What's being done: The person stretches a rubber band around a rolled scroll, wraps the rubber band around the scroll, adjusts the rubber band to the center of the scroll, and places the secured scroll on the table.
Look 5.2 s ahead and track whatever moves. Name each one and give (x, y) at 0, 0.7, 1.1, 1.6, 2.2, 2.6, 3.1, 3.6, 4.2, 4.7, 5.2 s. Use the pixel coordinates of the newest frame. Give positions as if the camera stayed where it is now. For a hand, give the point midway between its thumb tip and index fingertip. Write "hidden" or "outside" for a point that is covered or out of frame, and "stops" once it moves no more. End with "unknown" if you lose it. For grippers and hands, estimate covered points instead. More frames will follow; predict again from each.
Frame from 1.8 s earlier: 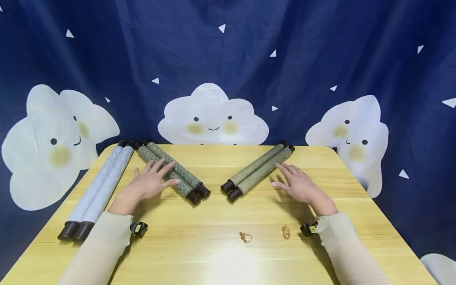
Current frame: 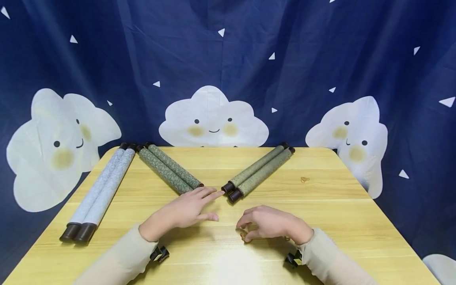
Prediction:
tan rubber band: (244, 237) (245, 219) (246, 211) (234, 198) (232, 198) (231, 199) (230, 199) (229, 191) (228, 189) (227, 193) (229, 199)
left hand: (219, 205) (222, 207) (226, 203) (231, 195) (231, 197) (228, 198) (229, 198) (223, 192) (221, 186) (217, 185) (228, 200)
right hand: (239, 237) (240, 238) (239, 216) (233, 197) (230, 194) (228, 196) (228, 197) (233, 195) (232, 194) (232, 190) (228, 199)

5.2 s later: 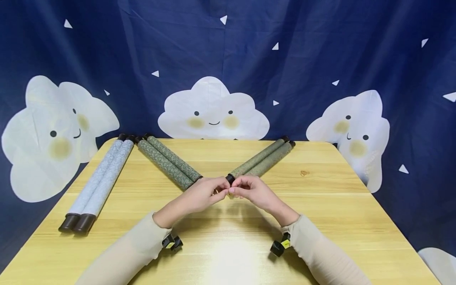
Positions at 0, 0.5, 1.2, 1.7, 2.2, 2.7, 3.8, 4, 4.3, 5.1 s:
tan rubber band: (229, 193) (229, 191) (233, 184) (231, 192) (228, 188) (231, 185) (230, 191) (233, 193) (232, 192) (231, 189)
left hand: (229, 193) (226, 192) (224, 195) (227, 192) (223, 188) (222, 192) (227, 190) (229, 191) (226, 189) (220, 184)
right hand: (229, 192) (231, 189) (239, 177) (230, 188) (232, 192) (237, 180) (233, 183) (230, 187) (231, 186) (235, 187)

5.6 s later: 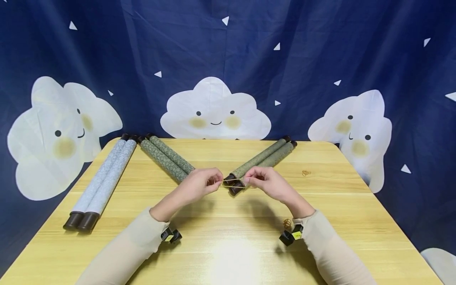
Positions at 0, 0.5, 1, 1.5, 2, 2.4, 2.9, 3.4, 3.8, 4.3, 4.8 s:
olive-green rolled scroll: (261, 163) (261, 163) (261, 163) (261, 163) (261, 163) (263, 164) (259, 167) (257, 170) (257, 170) (256, 170) (252, 171)
tan rubber band: (234, 183) (241, 182) (258, 174) (277, 169) (283, 169) (285, 167) (286, 168) stops
left hand: (220, 183) (229, 184) (244, 173) (256, 162) (262, 156) (264, 158) (260, 172) (267, 167) (274, 161) (269, 163) (266, 162)
right hand: (244, 181) (250, 176) (268, 170) (280, 163) (286, 161) (287, 161) (287, 161) (287, 160) (289, 159) stops

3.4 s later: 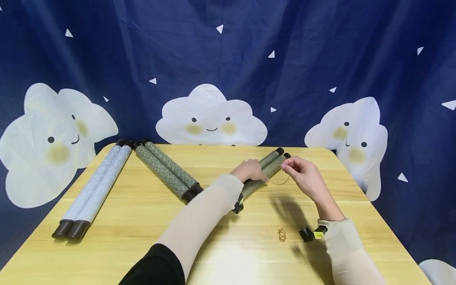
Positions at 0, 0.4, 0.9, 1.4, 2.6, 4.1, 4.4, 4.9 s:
olive-green rolled scroll: (252, 177) (251, 176) (251, 177) (246, 178) (227, 193) (209, 195) (204, 191) (203, 191)
tan rubber band: (279, 175) (280, 174) (282, 174) (283, 174) (298, 165) (265, 172) (260, 167) (267, 167)
left hand: (262, 173) (270, 167) (265, 169) (261, 168) (255, 184) (243, 186) (241, 180) (239, 180)
right hand: (281, 167) (283, 167) (283, 166) (285, 165) (303, 154) (270, 171) (268, 173) (283, 162)

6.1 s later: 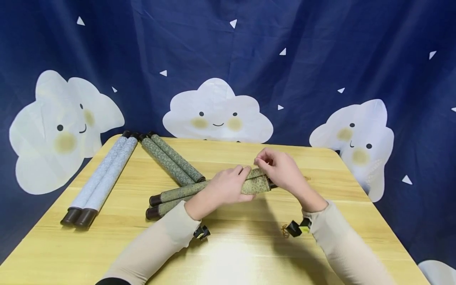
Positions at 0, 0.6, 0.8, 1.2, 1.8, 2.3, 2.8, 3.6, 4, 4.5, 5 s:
olive-green rolled scroll: (215, 192) (217, 195) (215, 192) (209, 186) (207, 186) (207, 188) stops
tan rubber band: (256, 169) (250, 175) (250, 177) (248, 182) (252, 192) (255, 189) (244, 180) (251, 178) (252, 166) (252, 170) (252, 175)
left hand: (252, 182) (256, 187) (251, 182) (245, 177) (247, 170) (248, 170) (247, 177) (247, 172) (246, 169) (249, 174) (250, 181)
right hand: (255, 162) (251, 167) (247, 174) (250, 194) (250, 214) (249, 209) (242, 207) (265, 193) (270, 168) (262, 175) (258, 181)

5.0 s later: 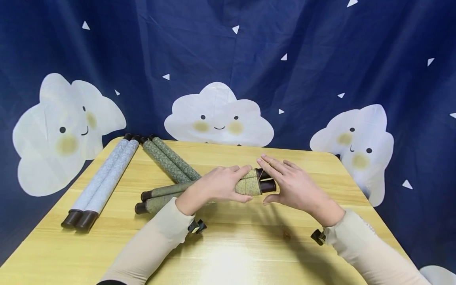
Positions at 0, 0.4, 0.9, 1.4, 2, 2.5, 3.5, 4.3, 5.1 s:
olive-green rolled scroll: (207, 192) (206, 197) (203, 196) (204, 197) (206, 195) (207, 196) (205, 201) (209, 200) (209, 199)
tan rubber band: (254, 178) (248, 186) (245, 188) (245, 190) (245, 188) (248, 191) stops
left hand: (251, 184) (250, 193) (246, 194) (246, 197) (249, 191) (253, 193) (253, 197) (251, 195) (250, 195)
right hand: (260, 184) (254, 193) (249, 194) (249, 196) (259, 175) (261, 176) (258, 183) (261, 180) (263, 180)

